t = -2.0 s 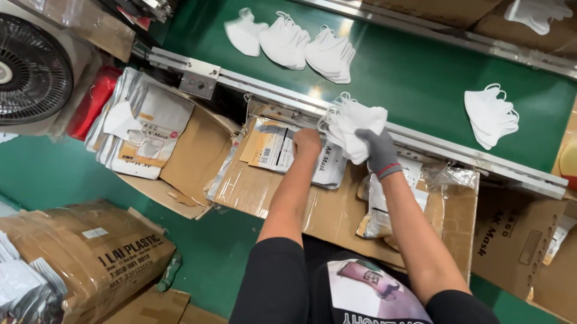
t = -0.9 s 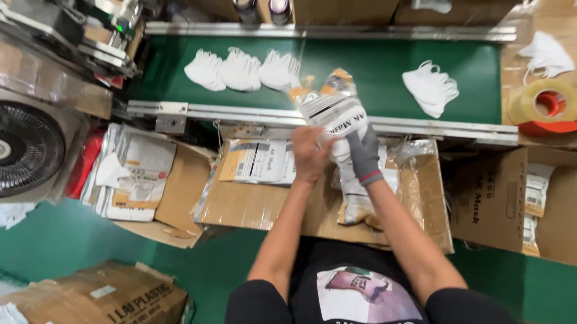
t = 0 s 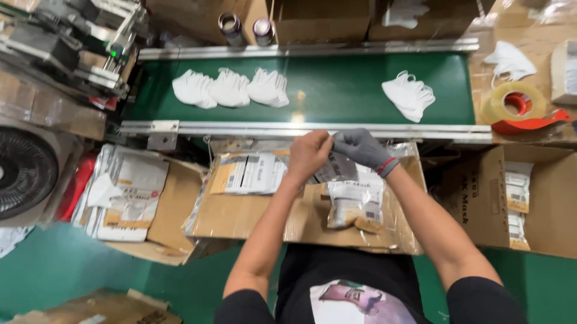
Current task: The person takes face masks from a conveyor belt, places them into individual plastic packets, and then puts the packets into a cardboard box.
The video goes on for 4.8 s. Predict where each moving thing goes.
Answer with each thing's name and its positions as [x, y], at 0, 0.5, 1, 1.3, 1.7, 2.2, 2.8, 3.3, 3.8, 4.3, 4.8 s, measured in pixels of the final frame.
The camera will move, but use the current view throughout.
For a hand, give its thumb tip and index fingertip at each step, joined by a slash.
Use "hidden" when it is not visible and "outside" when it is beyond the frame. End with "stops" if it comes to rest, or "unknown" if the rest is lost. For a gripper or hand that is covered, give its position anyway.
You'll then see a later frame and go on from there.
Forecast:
small bunch of white face masks: [408, 95] [434, 85] [439, 16] [402, 18] stops
stack of white face masks: [268, 87] [268, 87] [268, 87] [268, 87] [313, 97] [337, 82] [320, 77] [282, 94] [281, 101] [313, 50] [309, 139]
AK Mask plastic packet: [254, 173] [254, 173] [254, 173] [254, 173] [254, 173] [254, 173] [254, 173] [254, 173] [254, 173] [254, 173] [275, 174]
left hand: [328, 138]/[324, 139] [307, 150]/[304, 158] [319, 140]/[318, 138] [312, 128]/[311, 127] [287, 92]/[278, 93] [271, 89]/[258, 81] [252, 89]/[234, 74] [281, 99]/[271, 91] [282, 104]/[262, 96] [269, 151]/[266, 154] [277, 177]/[277, 178]
right hand: [335, 146]/[342, 141] [440, 99]/[454, 101] [438, 13]/[439, 9] [403, 13]/[409, 24] [314, 92]/[321, 90] [336, 75]/[338, 71] [323, 74]/[324, 69] [300, 76]/[297, 68] [288, 107]/[288, 92] [321, 43]/[310, 43] [312, 137]/[311, 134]

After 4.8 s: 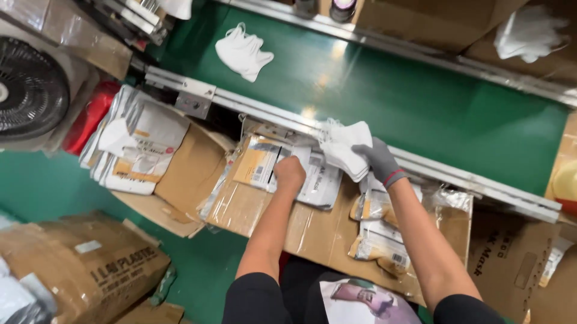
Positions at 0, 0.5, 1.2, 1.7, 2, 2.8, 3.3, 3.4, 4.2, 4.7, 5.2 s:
stack of white face masks: [347, 147] [322, 169] hidden hidden hidden hidden hidden hidden hidden hidden hidden
AK Mask plastic packet: [296, 171] [287, 171] [342, 138] [336, 186] [350, 196] [395, 212] stops
stack of white face masks: [243, 54] [243, 54] [243, 54] [243, 54] [243, 54] [243, 54] [243, 54] [243, 54] [386, 60] [390, 93] [410, 98]
left hand: [296, 173]/[296, 173] [296, 162]/[296, 162] [338, 163]/[344, 155] [327, 153]/[327, 152] [345, 165]/[341, 166] [350, 156]/[351, 158] [393, 157]/[387, 143] [394, 149]/[384, 139] [291, 59]/[288, 59] [378, 90]/[360, 77] [366, 108]/[351, 87]
right hand: [353, 148]/[351, 140] [329, 170]/[330, 164] [362, 144]/[348, 136] [365, 172]/[371, 167] [361, 183]/[363, 177] [418, 217]/[424, 204] [412, 148]/[413, 144] [405, 148]/[409, 148] [386, 68]/[390, 59] [386, 102]/[388, 93] [404, 110]/[411, 99]

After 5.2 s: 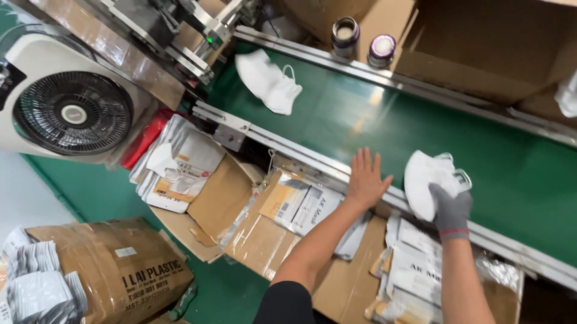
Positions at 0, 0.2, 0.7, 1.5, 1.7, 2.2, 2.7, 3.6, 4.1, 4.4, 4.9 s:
stack of white face masks: [431, 184] [429, 191] [420, 158] [420, 199] [424, 199] [431, 200] [431, 200] [373, 157] [368, 148] [368, 159] [365, 158]
left hand: [390, 177]/[376, 153] [352, 125]/[349, 126] [398, 177]/[398, 171] [382, 173]/[369, 156] [382, 175]/[370, 160] [387, 177]/[377, 161] [390, 177]/[381, 157] [367, 165]/[363, 138] [370, 167]/[353, 122] [366, 177]/[365, 144] [365, 171]/[358, 147]
right hand: [432, 185]/[442, 174] [430, 194]/[439, 183] [425, 166]/[436, 151] [420, 198]/[426, 181] [431, 201]/[439, 188] [437, 204]/[449, 189] [437, 203]/[449, 189] [378, 161]/[386, 135] [377, 158]/[393, 133] [370, 171]/[393, 134] [371, 165]/[380, 141]

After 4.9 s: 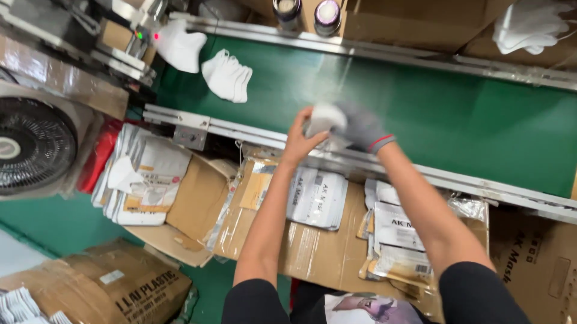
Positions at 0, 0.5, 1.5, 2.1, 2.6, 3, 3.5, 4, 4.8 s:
stack of white face masks: [325, 121] [342, 155] [319, 179] hidden hidden hidden hidden hidden hidden
AK Mask plastic packet: [302, 195] [295, 193] [297, 197] [350, 202] [348, 257] [359, 262] [492, 229] hidden hidden
pile of filled mask packets: [395, 234] [395, 234] [395, 234] [395, 234] [395, 234] [395, 234] [395, 234] [389, 239] [423, 264]
left hand: [328, 135]/[315, 111] [305, 184]/[306, 186] [314, 188]/[314, 187] [348, 236]/[355, 238] [342, 224]/[339, 217] [353, 239]/[343, 237] [330, 202]/[329, 190] [378, 267]/[368, 217] [381, 232]/[388, 216]
right hand: [333, 127]/[335, 100] [348, 156]/[350, 140] [325, 190]/[337, 173] [375, 222]/[370, 196] [364, 274]/[384, 251] [356, 251]/[355, 239] [500, 264]/[514, 237] [439, 209]/[444, 200] [444, 269]/[460, 238]

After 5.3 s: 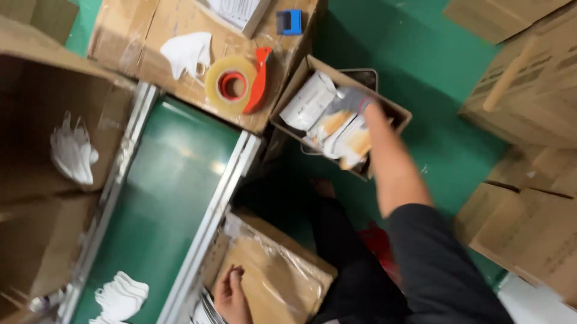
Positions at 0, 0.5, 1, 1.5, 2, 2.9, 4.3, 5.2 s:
pile of filled mask packets: [332, 121] [326, 124] [332, 131] [336, 152] [335, 140] [314, 115] stops
stack of white face masks: [122, 295] [122, 295] [122, 295] [122, 295] [122, 295] [122, 295] [146, 225] [127, 282]
left hand: [236, 274]/[233, 267] [326, 119]/[344, 94] [314, 155]/[318, 152] [330, 165]/[331, 152] [326, 126]/[330, 99] [203, 254]/[189, 245] [122, 276]/[97, 287] [127, 300]/[120, 300]
right hand: [332, 115]/[333, 96] [352, 135]/[362, 108] [328, 146]/[330, 146] [330, 164]/[332, 155] [335, 108]/[336, 101] [321, 154]/[324, 140] [139, 222]/[136, 212] [95, 301]/[92, 284]

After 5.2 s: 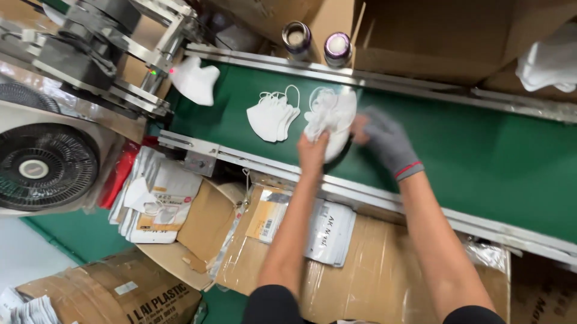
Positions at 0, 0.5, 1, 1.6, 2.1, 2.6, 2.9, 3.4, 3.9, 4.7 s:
stack of white face masks: [329, 121] [304, 167] [348, 145] [350, 161] [393, 145] [366, 200] [345, 198] [336, 207] [334, 262] hidden
AK Mask plastic packet: [307, 225] [307, 225] [307, 225] [307, 225] [307, 225] [316, 201] [313, 199] [307, 208] [311, 246] [382, 269]
left hand: [333, 139]/[327, 128] [301, 173]/[299, 157] [351, 164]/[341, 140] [346, 164]/[335, 143] [324, 188]/[309, 170] [324, 193]/[324, 192] [324, 186]/[325, 185] [314, 203]/[313, 199] [337, 227]/[335, 224] [378, 321]/[360, 301]
right hand: [367, 128]/[366, 110] [342, 165]/[329, 138] [355, 168]/[352, 166] [354, 172]/[361, 147] [373, 163]/[386, 141] [383, 194]/[389, 174] [363, 189]/[366, 174] [354, 210]/[349, 196] [346, 231]/[362, 215] [376, 270]/[379, 252]

